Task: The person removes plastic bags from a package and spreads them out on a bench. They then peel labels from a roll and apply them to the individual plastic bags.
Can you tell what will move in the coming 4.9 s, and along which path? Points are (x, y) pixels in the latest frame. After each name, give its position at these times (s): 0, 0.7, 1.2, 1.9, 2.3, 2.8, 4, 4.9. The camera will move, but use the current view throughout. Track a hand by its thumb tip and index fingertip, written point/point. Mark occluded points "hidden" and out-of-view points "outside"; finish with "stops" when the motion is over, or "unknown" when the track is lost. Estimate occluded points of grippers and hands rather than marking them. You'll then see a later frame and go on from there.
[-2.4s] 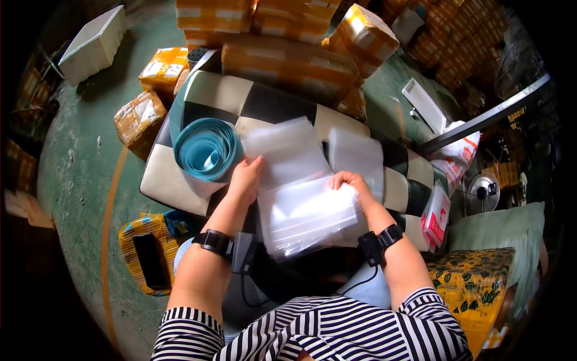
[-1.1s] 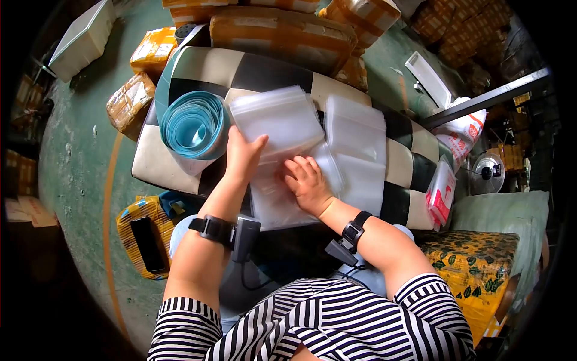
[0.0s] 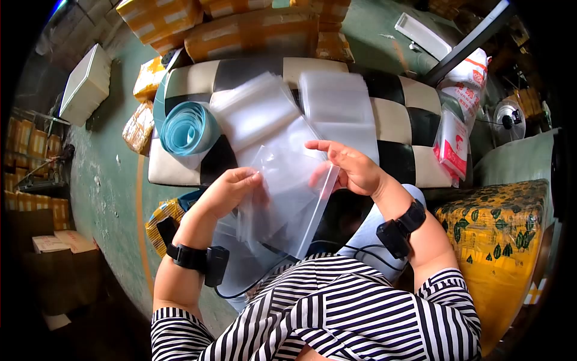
thick stack of clear plastic bags: (269, 134) (269, 134) (264, 129) (267, 134) (321, 115) (338, 123) (302, 114) (302, 114)
single clear plastic bag: (287, 197) (282, 150) (269, 131) hidden hidden hidden hidden hidden
left hand: (259, 176)/(264, 189) (235, 153)/(242, 152) (270, 170)/(259, 135) (255, 163)/(252, 137) (285, 130)/(283, 120) (320, 141)/(314, 109) (288, 214)/(289, 202) (270, 219)/(271, 219)
right hand: (328, 155)/(308, 147) (307, 87)/(307, 94) (266, 95)/(285, 89) (272, 120)/(273, 114) (350, 97)/(345, 81) (364, 114)/(379, 111) (404, 128)/(391, 123) (386, 139)/(372, 138)

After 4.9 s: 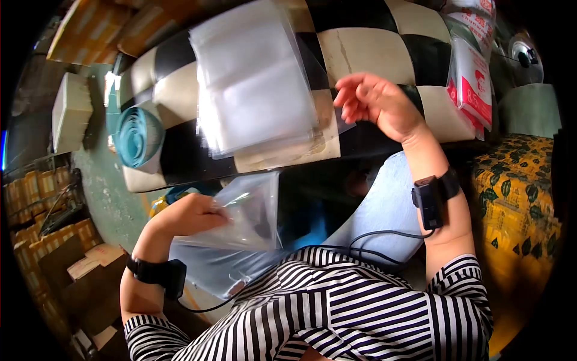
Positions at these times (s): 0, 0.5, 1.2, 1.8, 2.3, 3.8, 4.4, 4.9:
single clear plastic bag: hidden hidden (248, 215) (201, 214) (323, 8) hidden hidden hidden
small bunch of clear plastic bags: (239, 217) (194, 226) (116, 161) (105, 175) (110, 169) (115, 142) (215, 88) (190, 108)
left hand: (223, 222)/(227, 219) (164, 283)/(165, 276) (95, 163)/(103, 151) (86, 173)/(91, 156) (93, 163)/(98, 148) (113, 145)/(118, 140) (213, 118)/(222, 111) (185, 120)/(201, 115)
right hand: (360, 88)/(339, 89) (268, 184)/(239, 193) (450, 280)/(434, 285) (188, 148)/(199, 154) outside (237, 16)/(234, 21) outside (244, 37)/(239, 46)

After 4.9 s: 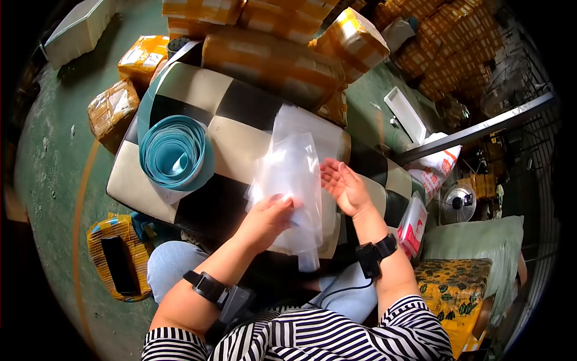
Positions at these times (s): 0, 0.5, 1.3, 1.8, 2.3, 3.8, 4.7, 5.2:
small bunch of clear plastic bags: (290, 190) (287, 180) (288, 184) (284, 184) (307, 160) (277, 188) (276, 192) (266, 185)
left hand: (283, 196)/(295, 200) (262, 202)/(274, 199) (258, 187)/(254, 189) (262, 189)/(259, 190) (254, 184)/(253, 184) (251, 189)/(250, 183) (251, 193)/(248, 181) (248, 192)/(241, 171)
right hand: (340, 164)/(326, 162) (322, 194)/(311, 191) (327, 183)/(329, 185) (305, 176)/(314, 181) (406, 140)/(399, 137) (298, 188)/(312, 186) (287, 191)/(291, 186) (283, 186)/(283, 183)

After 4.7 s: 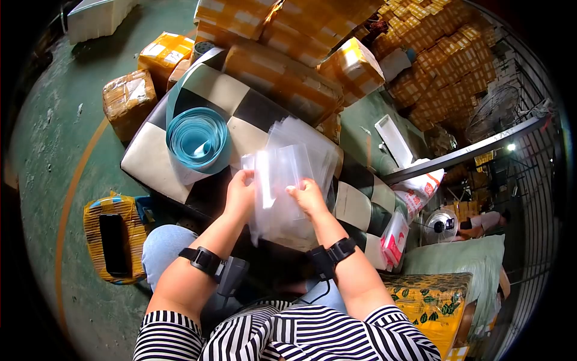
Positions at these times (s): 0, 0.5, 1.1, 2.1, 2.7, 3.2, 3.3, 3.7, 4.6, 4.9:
thick stack of clear plastic bags: (302, 167) (302, 167) (302, 167) (302, 167) (302, 167) (302, 167) (302, 167) (302, 167) (297, 176) (300, 180)
small bunch of clear plastic bags: (279, 188) (273, 180) (333, 111) (285, 163) (285, 177) (283, 177) (294, 157) (364, 144) (298, 174) (301, 178)
left hand: (262, 183)/(259, 174) (258, 183)/(253, 165) (261, 175)/(251, 160) (259, 180)/(255, 163) (261, 177)/(256, 165) (264, 179)/(263, 169) (259, 174)/(258, 164) (252, 163)/(251, 154) (268, 190)/(266, 165) (278, 200)/(283, 172)
right hand: (288, 189)/(291, 186) (287, 182)/(287, 179) (381, 129)/(380, 121) (320, 156)/(319, 150) (306, 179)/(306, 177) (298, 176)/(302, 169) (335, 150)/(338, 146) (413, 152)/(409, 148) (336, 151)/(344, 136) (330, 188)/(343, 183)

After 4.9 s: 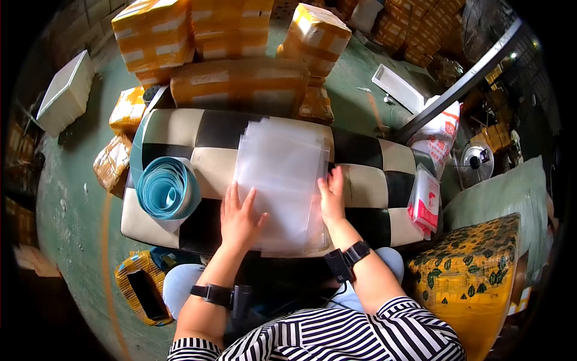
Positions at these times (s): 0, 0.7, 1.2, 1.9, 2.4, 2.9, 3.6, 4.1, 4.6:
blue-backed roll of white labels: (168, 189) (168, 189) (168, 189) (177, 192) (186, 219) (171, 189) stops
white printed label: hidden hidden hidden hidden (323, 224) (250, 163) (295, 220) (306, 216) (294, 223)
left hand: (261, 216)/(253, 188) (271, 214)/(263, 186) (160, 172)/(142, 149) (207, 250)/(213, 232) (259, 286)/(275, 279) (274, 208)/(272, 185) (295, 246)/(307, 232) (298, 241)/(300, 239) (290, 238)/(295, 233)
right hand: (320, 179)/(336, 167) (315, 200)/(316, 190) (343, 184)/(350, 167) (274, 267)/(254, 233) (302, 288)/(283, 278) (297, 271)/(285, 274) (304, 226)/(301, 210) (315, 220)/(314, 211) (302, 235)/(301, 221)

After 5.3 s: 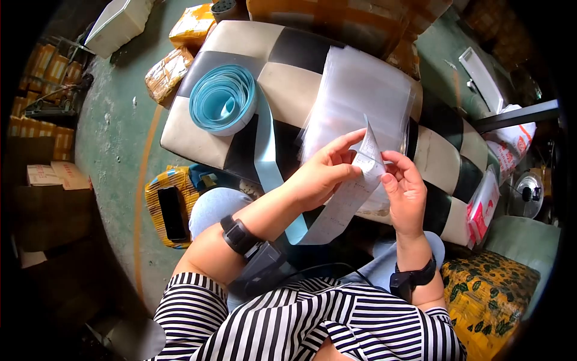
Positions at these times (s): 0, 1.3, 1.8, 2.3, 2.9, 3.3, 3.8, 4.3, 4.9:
blue-backed roll of white labels: (223, 100) (201, 101) (202, 103) (200, 103) (202, 104) (207, 102) (209, 101) (213, 99) (225, 94)
white printed label: (371, 144) (380, 145) (371, 135) (341, 151) (342, 174) (388, 156) (362, 159) (360, 172) (415, 115)
left hand: (359, 172)/(366, 133) (340, 199)/(360, 159) (345, 192)/(358, 165) (343, 188)/(358, 174) (344, 191)/(342, 195) (337, 182)/(341, 162) (330, 152)/(353, 170) (347, 180)/(345, 178) (360, 174)/(357, 169)
right hand: (383, 176)/(386, 152) (373, 193)/(397, 144) (384, 185)/(408, 145) (355, 187)/(357, 165) (354, 187)/(354, 178) (407, 154)/(406, 154) (381, 190)/(384, 185) (368, 176)/(371, 166) (427, 118)/(425, 114)

